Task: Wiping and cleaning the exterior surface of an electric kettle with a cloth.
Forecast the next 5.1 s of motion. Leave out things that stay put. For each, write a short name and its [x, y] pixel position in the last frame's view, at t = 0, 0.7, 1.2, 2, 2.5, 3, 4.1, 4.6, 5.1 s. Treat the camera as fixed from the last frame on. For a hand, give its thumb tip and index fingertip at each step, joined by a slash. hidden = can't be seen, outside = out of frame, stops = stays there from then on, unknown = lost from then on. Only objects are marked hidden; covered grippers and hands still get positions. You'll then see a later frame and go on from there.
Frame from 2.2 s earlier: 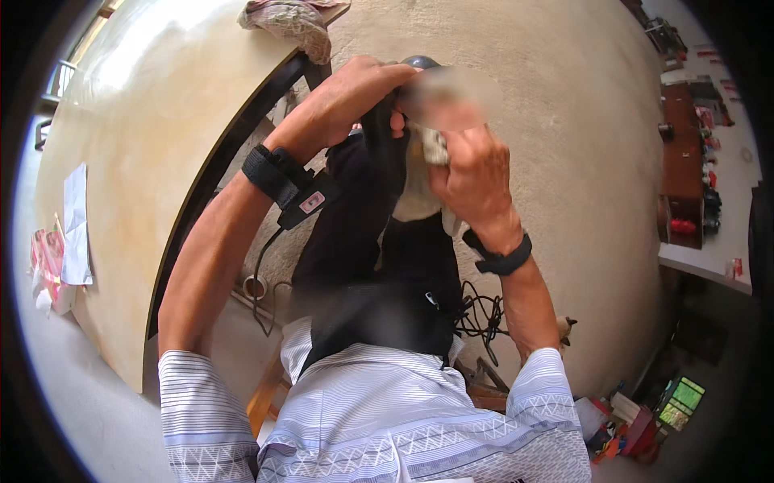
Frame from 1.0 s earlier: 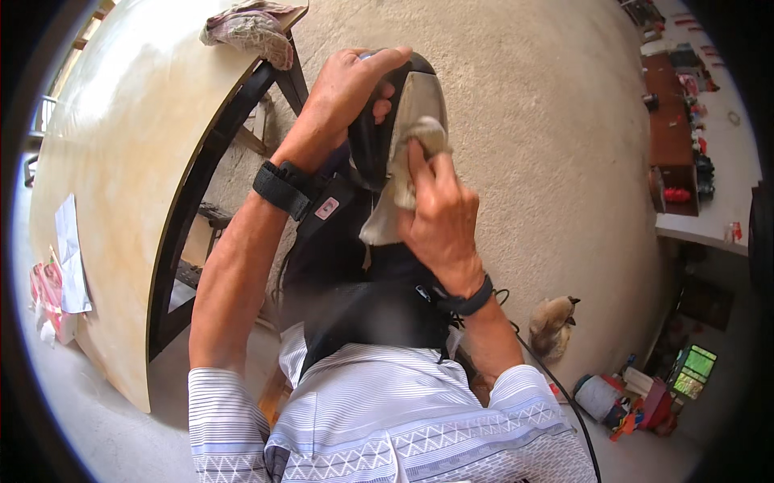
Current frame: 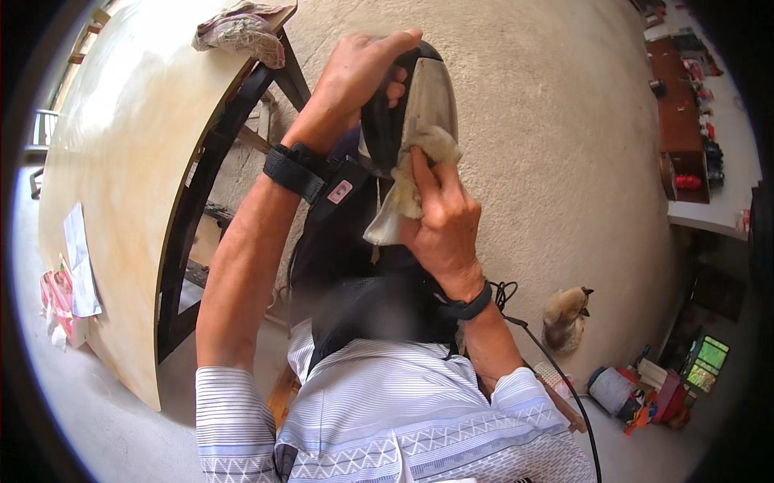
stainless steel electric kettle: [414, 106] [417, 109] [403, 116] [393, 105] [400, 113] [384, 108] [406, 145] [412, 149] [424, 150]
off-white cleaning cloth: [411, 171] [422, 181] [430, 96] [407, 107] [423, 162] [410, 115] [472, 160] [485, 125] [510, 132]
left hand: [423, 35]/[407, 61] [434, 42]/[418, 65] [436, 41]/[421, 61] [379, 51]/[384, 62] [374, 61]/[378, 59] [369, 78]/[369, 65] [421, 213]/[417, 138] [460, 219]/[457, 150] [475, 224]/[471, 161]
right hand: [411, 193]/[417, 145] [419, 201]/[427, 154] [433, 96]/[441, 55] [396, 116]/[406, 78] [415, 201]/[422, 144] [398, 139]/[416, 91] [466, 164]/[472, 139] [466, 115]/[475, 106] [505, 96]/[506, 110]

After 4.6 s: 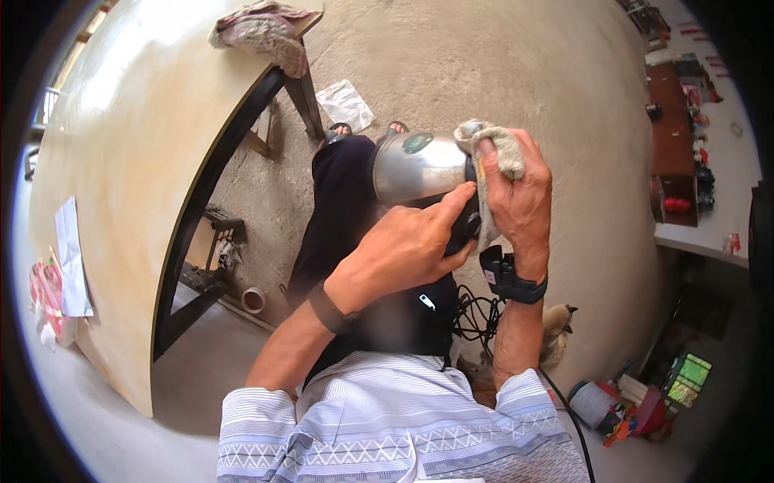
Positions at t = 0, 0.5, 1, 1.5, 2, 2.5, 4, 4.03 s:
stainless steel electric kettle: [423, 175] [434, 176] [409, 184] [402, 188] [404, 199] [403, 176] [391, 173] [390, 173]
off-white cleaning cloth: [496, 157] [516, 164] [461, 217] [480, 206] [468, 215] [468, 221] [442, 213] [439, 211]
left hand: [464, 245]/[467, 180] [477, 251]/[480, 191] [395, 252]/[397, 195] [373, 253]/[359, 214] [371, 259]/[360, 241] [360, 248]/[371, 239] [373, 255]/[366, 251] [372, 255]/[366, 252]
right hand: [479, 146]/[487, 137] [516, 129]/[513, 140] [448, 201]/[471, 183] [477, 189]/[484, 177] [479, 199]/[472, 193] [455, 213]/[456, 186] [439, 219]/[425, 194] [435, 214]/[421, 190]

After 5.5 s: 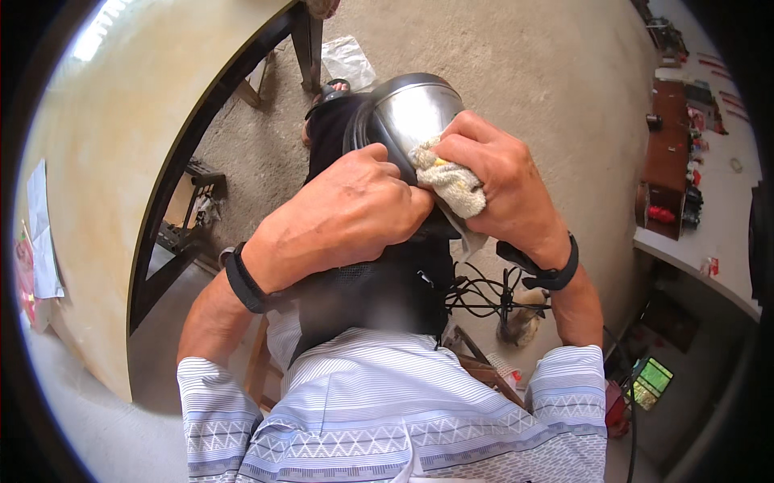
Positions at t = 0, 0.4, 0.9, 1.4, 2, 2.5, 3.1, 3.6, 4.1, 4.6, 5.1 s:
stainless steel electric kettle: [409, 130] [425, 145] [417, 139] [396, 150] [397, 141] [395, 154] [411, 147] [410, 169] [397, 194] [405, 179] [416, 178]
off-white cleaning cloth: [450, 184] [453, 107] [482, 181] [415, 120] [423, 156] [424, 119] [449, 194] [447, 97] [385, 157] [451, 119] [479, 142]
left hand: [396, 220]/[393, 213] [393, 221]/[393, 214] [388, 226]/[386, 220] [355, 215]/[367, 203] [336, 227]/[357, 211] [341, 233]/[360, 219] [374, 235]/[380, 232] [365, 236]/[365, 237] [361, 239]/[366, 238] [367, 237]/[365, 236] [367, 238]/[361, 239]
right hand: [441, 187]/[436, 162] [433, 109]/[449, 90] [451, 198]/[465, 142] [394, 134]/[424, 94] [399, 176]/[427, 122] [400, 110]/[420, 86] [422, 179]/[445, 156] [426, 85]/[436, 84] [380, 141]/[376, 116] [419, 124]/[419, 97] [460, 127]/[446, 110]

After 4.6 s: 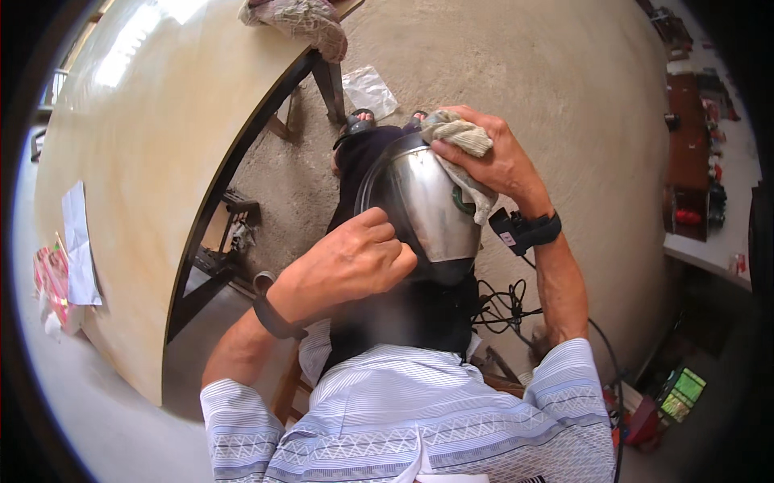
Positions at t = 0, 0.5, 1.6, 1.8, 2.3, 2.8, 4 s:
stainless steel electric kettle: [423, 205] [433, 203] [433, 184] [424, 163] [452, 115] [481, 149] [467, 158]
off-white cleaning cloth: [462, 145] [493, 164] [547, 203] [526, 199] [484, 228] [591, 183] [547, 152]
left hand: [390, 260]/[388, 259] [391, 261]/[384, 262] [358, 232]/[350, 224] [363, 214]/[348, 217] [372, 165]/[377, 173] [386, 217]/[410, 205] [418, 245]/[399, 216]
right hand: [432, 153]/[431, 127] [472, 152]/[459, 136] [541, 174]/[518, 156] [512, 183]/[517, 151] [486, 246]/[508, 217] [566, 153]/[559, 128] [554, 144]/[540, 135]

